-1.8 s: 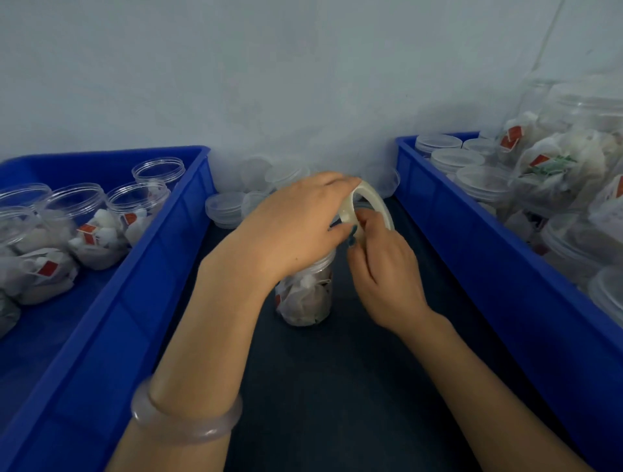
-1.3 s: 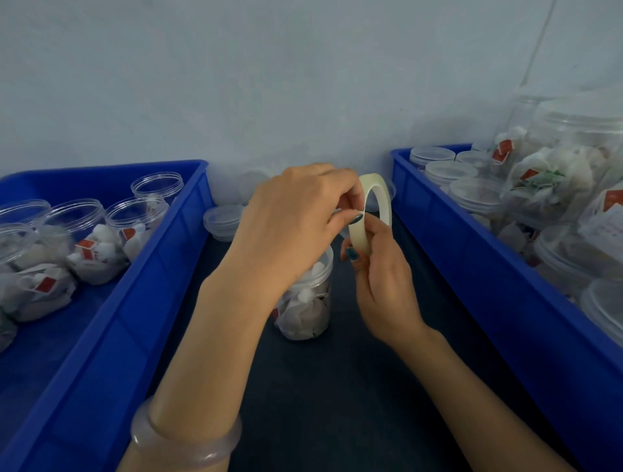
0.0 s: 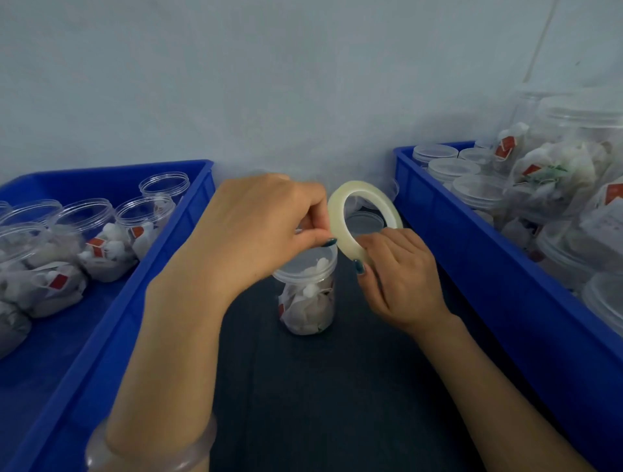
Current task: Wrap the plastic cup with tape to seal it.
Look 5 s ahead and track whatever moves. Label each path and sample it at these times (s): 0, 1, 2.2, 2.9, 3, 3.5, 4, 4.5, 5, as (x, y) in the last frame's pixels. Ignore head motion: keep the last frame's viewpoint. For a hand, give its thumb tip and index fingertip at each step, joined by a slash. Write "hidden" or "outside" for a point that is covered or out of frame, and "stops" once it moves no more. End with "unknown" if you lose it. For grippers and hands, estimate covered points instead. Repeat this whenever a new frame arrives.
roll of clear tape: (364, 220) (374, 239) (370, 240) (368, 240) (368, 241) (368, 241) (372, 243) (371, 235) (367, 238)
left hand: (337, 231)/(317, 229) (272, 302)/(263, 302) (283, 293)/(265, 279) (308, 285)/(280, 234) (305, 285)/(277, 235) (352, 280)/(323, 216) (352, 263)/(325, 228) (342, 266)/(339, 234) (360, 274)/(350, 251)
right hand: (362, 252)/(358, 244) (354, 254)/(385, 263) (357, 251)/(380, 262) (357, 251)/(379, 264) (357, 252)/(380, 265) (357, 252)/(377, 264) (364, 251)/(386, 257) (355, 248)/(376, 257) (348, 253)/(363, 259)

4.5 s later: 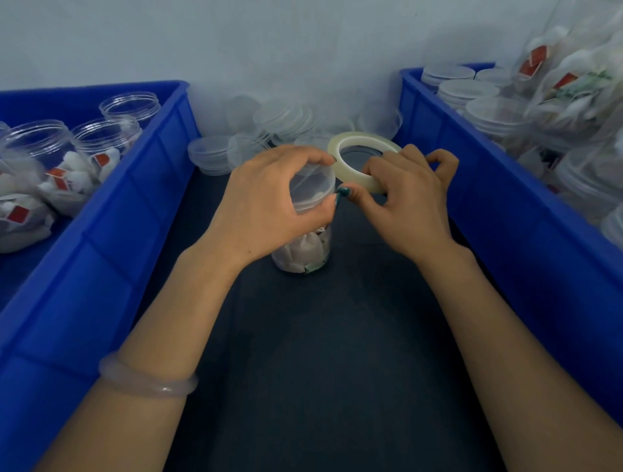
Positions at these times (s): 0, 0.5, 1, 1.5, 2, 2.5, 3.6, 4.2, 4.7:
clear lidded plastic cup of tea bags: (302, 220) (304, 223) (307, 220) (306, 217) (314, 215) stops
roll of clear tape: (366, 162) (362, 165) (366, 158) (366, 167) (370, 165) (371, 159) (379, 147) (376, 160) (376, 162)
left hand: (331, 195)/(329, 159) (351, 203)/(341, 178) (339, 212)/(350, 180) (352, 196)/(319, 148) (326, 212)/(354, 157) (367, 202)/(352, 169) (351, 200)/(336, 141) (377, 208)/(344, 159) (355, 197)/(343, 155)
right hand: (347, 175)/(370, 190) (339, 181)/(356, 192) (347, 185)/(376, 187) (345, 180)/(373, 189) (349, 181)/(377, 191) (355, 179)/(369, 192) (375, 171)/(382, 185) (356, 179)/(369, 179) (364, 167)/(371, 175)

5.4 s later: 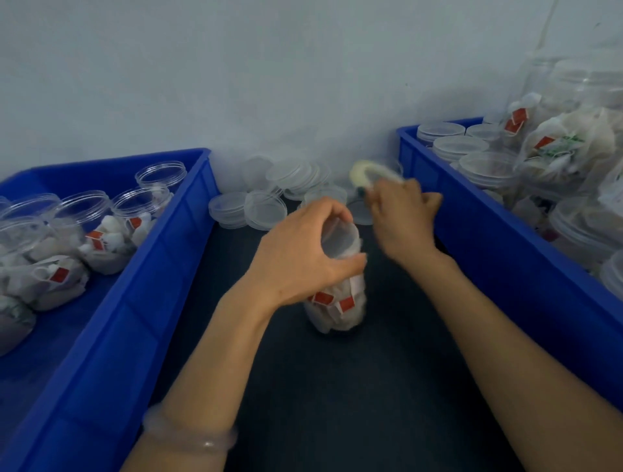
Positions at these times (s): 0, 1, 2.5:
clear lidded plastic cup of tea bags: (335, 277) (330, 274) (469, 69)
roll of clear tape: (378, 180) (371, 262) (371, 262)
left hand: (370, 261)/(356, 224) (339, 265)/(318, 226) (322, 265)/(332, 251)
right hand: (377, 189)/(374, 207) (352, 250)/(347, 217) (440, 36)/(518, 8)

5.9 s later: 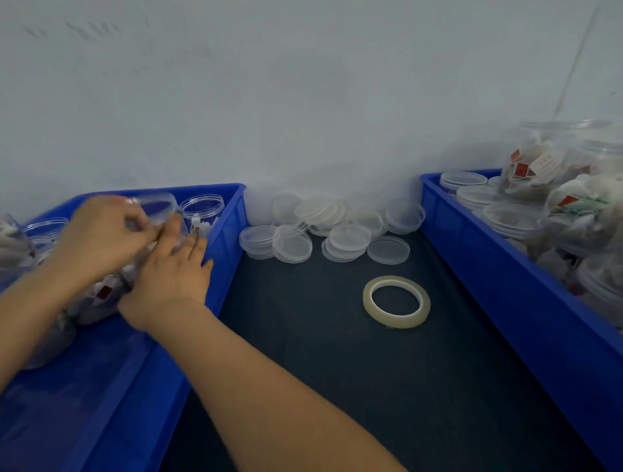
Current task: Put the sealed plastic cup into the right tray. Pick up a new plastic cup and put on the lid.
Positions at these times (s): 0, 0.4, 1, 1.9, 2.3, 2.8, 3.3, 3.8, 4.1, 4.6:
clear plastic cup of tea bags: (146, 234) (212, 248) (328, 293) (330, 293) (328, 292) (325, 296) (331, 295) (335, 294) (332, 295) (330, 301)
round translucent plastic lid: (388, 250) (388, 250) (388, 250) (383, 244) (351, 217) (325, 251) (328, 258) (332, 265) (330, 266) (316, 255)
left hand: (163, 227)/(152, 237) (255, 250)/(189, 188) (358, 276)/(329, 234) (361, 272)/(339, 236) (372, 282)/(307, 209) (356, 271)/(311, 227) (354, 278)/(317, 233) (368, 286)/(340, 245) (375, 279)/(336, 239) (325, 254)/(318, 231)

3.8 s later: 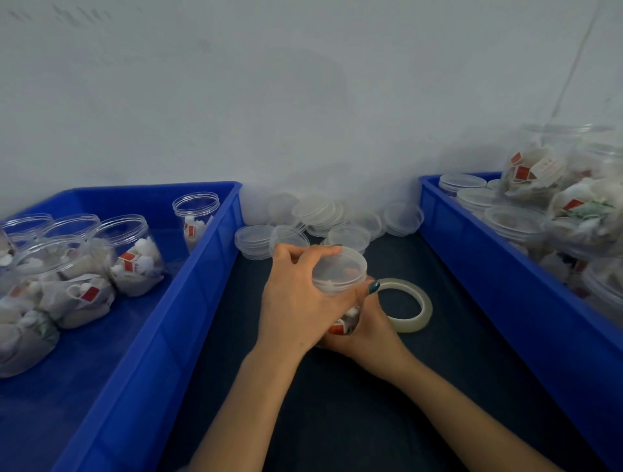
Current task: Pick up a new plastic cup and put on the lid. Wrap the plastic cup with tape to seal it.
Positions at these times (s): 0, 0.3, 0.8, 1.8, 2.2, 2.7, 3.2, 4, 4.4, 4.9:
roll of clear tape: (400, 305) (400, 305) (400, 305) (400, 305) (400, 305) (398, 305) (386, 252) (393, 246) stops
clear plastic cup of tea bags: (339, 297) (335, 299) (335, 305) (344, 293) (351, 316) (335, 302) stops
round translucent plastic lid: (338, 268) (336, 268) (322, 257) (317, 264) (322, 263) (333, 270) stops
left hand: (374, 289)/(343, 246) (382, 282)/(340, 240) (331, 256)/(322, 231) (340, 250)/(339, 239) (340, 260)/(341, 233) (375, 291)/(331, 237) (357, 270)/(348, 258) (365, 277)/(358, 273) (374, 283)/(335, 269) (357, 266)/(338, 269)
right hand: (315, 335)/(336, 280) (312, 330)/(340, 280) (346, 317)/(331, 284) (327, 324)/(344, 261) (378, 328)/(333, 303) (398, 339)/(396, 309) (395, 273)/(383, 259) (385, 276)/(379, 255) (384, 280)/(374, 259) (386, 273)/(383, 257)

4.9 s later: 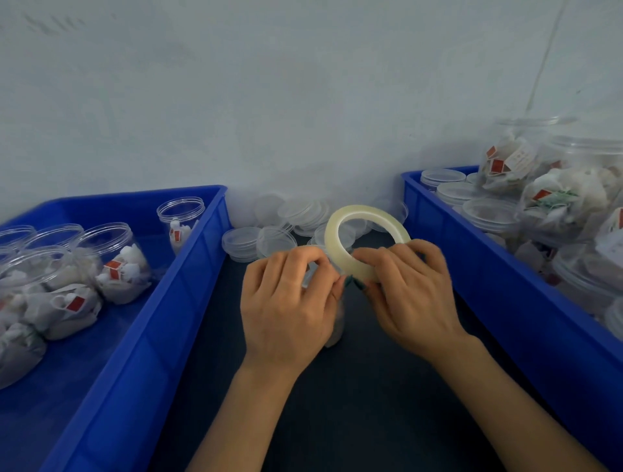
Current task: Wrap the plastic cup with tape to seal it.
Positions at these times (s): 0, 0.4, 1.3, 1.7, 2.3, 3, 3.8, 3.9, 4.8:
roll of clear tape: (367, 243) (394, 260) (385, 257) (383, 260) (382, 261) (385, 257) (379, 257) (380, 259) (382, 266)
clear plastic cup of tea bags: (321, 300) (321, 300) (321, 300) (318, 301) (315, 299) (324, 300) (337, 311) (336, 312) (332, 314)
round translucent plastic lid: (314, 268) (314, 268) (314, 268) (314, 269) (313, 268) (322, 267) (339, 276) stops
left hand: (335, 263)/(318, 267) (305, 302)/(294, 305) (281, 298)/(270, 303) (323, 310)/(277, 254) (289, 279)/(294, 259) (371, 275)/(342, 247) (368, 294)/(360, 251) (366, 295)/(363, 257) (371, 294)/(365, 260)
right hand: (365, 269)/(362, 254) (383, 269)/(413, 273) (375, 264)/(397, 273) (373, 265)/(395, 273) (376, 264)/(396, 274) (377, 267)/(400, 277) (372, 266)/(388, 279) (373, 268)/(388, 282) (376, 269)/(394, 285)

